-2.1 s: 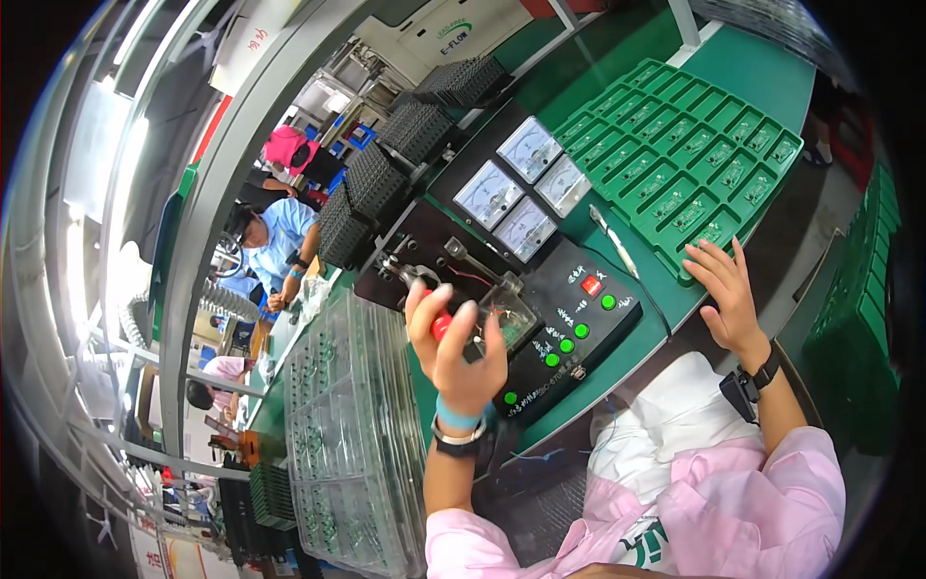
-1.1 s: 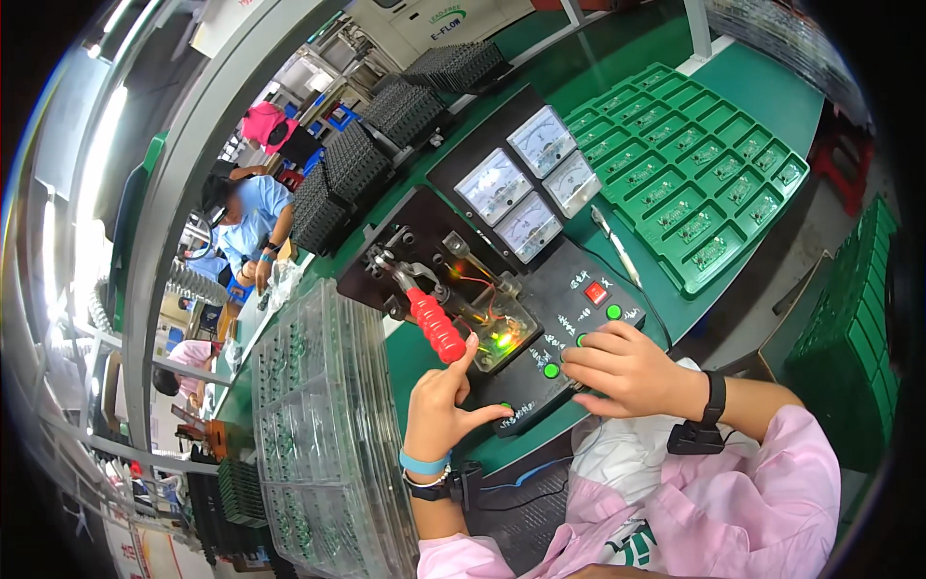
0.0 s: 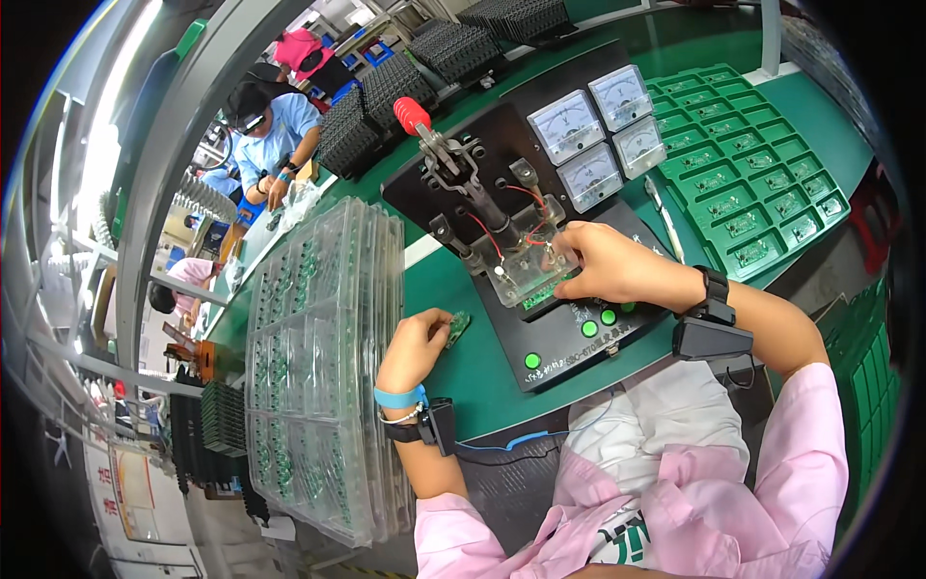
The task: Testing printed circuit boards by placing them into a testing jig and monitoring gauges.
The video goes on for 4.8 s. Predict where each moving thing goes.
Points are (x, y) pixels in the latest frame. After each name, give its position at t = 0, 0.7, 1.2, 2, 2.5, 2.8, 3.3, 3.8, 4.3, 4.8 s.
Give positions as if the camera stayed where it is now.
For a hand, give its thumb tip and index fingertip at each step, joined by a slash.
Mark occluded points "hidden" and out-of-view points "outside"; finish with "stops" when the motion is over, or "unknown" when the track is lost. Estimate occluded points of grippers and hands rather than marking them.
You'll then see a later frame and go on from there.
red-handled toggle clamp lever: (412, 116) (412, 116) (412, 116) (409, 120) (516, 253) (516, 253) (516, 253) (381, 90) (410, 118) (410, 118)
small green circuit board: (543, 294) (654, 244) (774, 171) hidden hidden hidden hidden hidden hidden hidden
small green circuit board: (457, 327) (540, 288) (530, 296) (540, 282) (540, 282) (540, 282) (540, 282) (540, 282) (529, 295) (523, 284)
left hand: (451, 333)/(448, 322) (546, 320)/(552, 288) (574, 337)/(556, 300) (483, 181)/(403, 132) (539, 351)/(504, 312) (519, 377)/(498, 350) (530, 371)/(509, 302) (514, 367)/(465, 329) (497, 353)/(463, 328) (529, 386)/(529, 378)
right hand: (560, 292)/(559, 266) (665, 256)/(670, 240) (782, 188)/(779, 166) (759, 99)/(751, 97) (680, 322)/(657, 296) (642, 355)/(634, 330) (619, 353)/(598, 333) (430, 192)/(382, 153) (550, 298)/(540, 278) (539, 296)/(533, 262)

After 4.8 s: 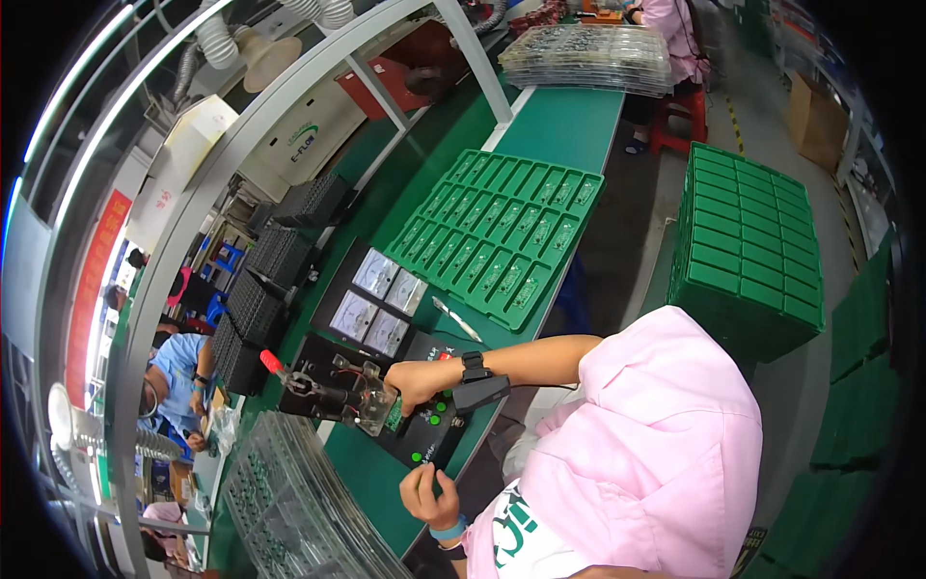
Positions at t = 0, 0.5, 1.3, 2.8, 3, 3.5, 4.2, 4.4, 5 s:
small green circuit board: (395, 414) (437, 367) (511, 200) hidden hidden hidden hidden hidden hidden
bunch of green circuit boards: hidden hidden hidden (295, 564) (296, 570) (259, 511) (269, 501) (272, 496) (265, 474)
left hand: (432, 471)/(426, 467) (419, 475)/(407, 466) (318, 559)/(296, 553) outside/(286, 554) outside/(292, 565) (266, 518)/(255, 509) (275, 509)/(265, 496) (278, 507)/(268, 494) (274, 493)/(253, 451)
right hand: (408, 416)/(394, 397) (447, 363)/(446, 352) (511, 204)/(504, 200) (485, 353)/(473, 353) stops

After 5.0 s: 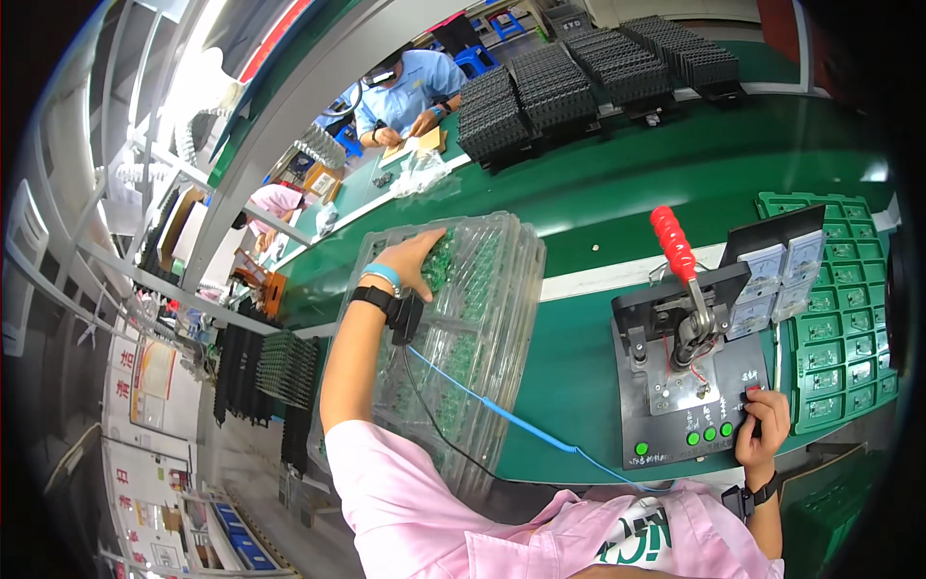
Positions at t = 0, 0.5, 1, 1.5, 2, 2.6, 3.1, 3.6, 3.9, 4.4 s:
bunch of green circuit boards: (435, 266) (434, 262) (424, 272) (573, 368) (574, 380) stops
left hand: (426, 291)/(443, 233) (429, 296)/(434, 241) (430, 297)/(413, 258) (564, 396)/(563, 351) (373, 408)/(365, 369) (351, 464)/(368, 403) (353, 465)/(372, 400) (355, 446)/(366, 400) (356, 448)/(357, 416) (356, 450)/(352, 426)
right hand: (753, 414)/(753, 408) (750, 415)/(751, 409) (749, 413)/(749, 406) (753, 407)/(750, 401) (755, 401)/(752, 396) (762, 387)/(758, 381) unknown

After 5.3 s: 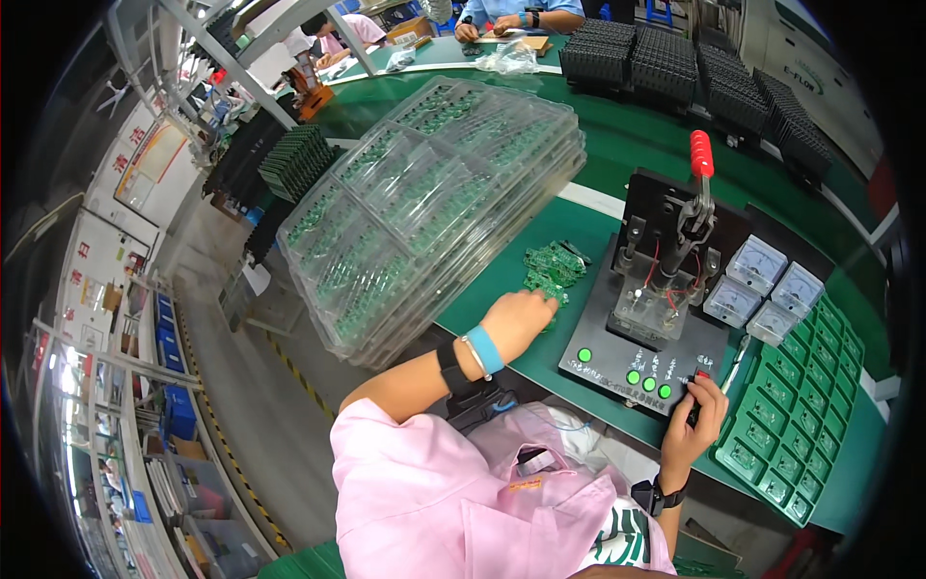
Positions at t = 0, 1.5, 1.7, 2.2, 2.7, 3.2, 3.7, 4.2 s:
small green circuit board: hidden (525, 325) (522, 325) (590, 323) (582, 316) (576, 312) (589, 331) (582, 328)
left hand: (527, 322)/(540, 311) (517, 347)/(519, 338) (511, 343)/(511, 337) (593, 333)/(593, 307) (577, 327)/(587, 313) (566, 323)/(571, 313) (575, 335)/(579, 325) (558, 335)/(568, 324)

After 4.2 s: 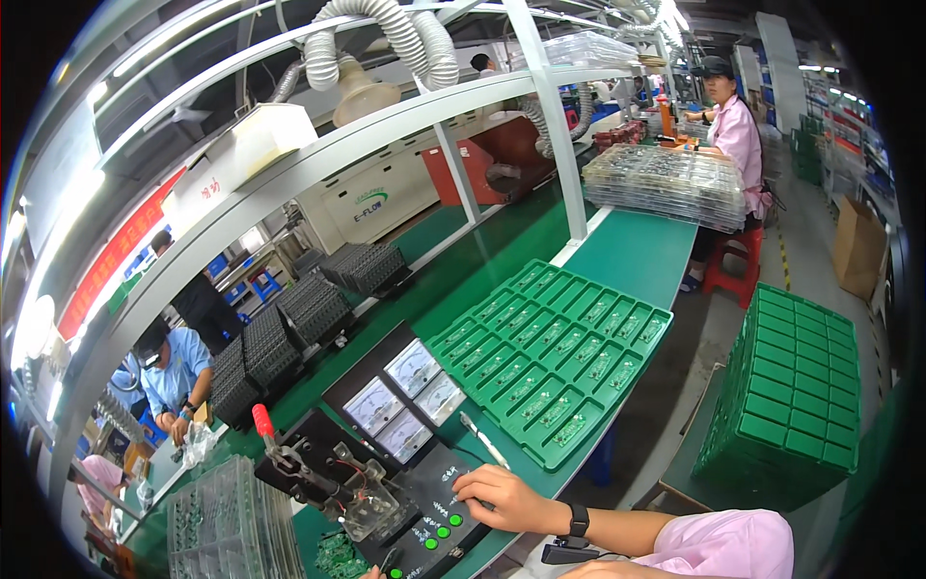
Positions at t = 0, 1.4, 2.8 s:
left hand: outside/(379, 570) (416, 558)/(409, 547) (414, 554)/(408, 547)

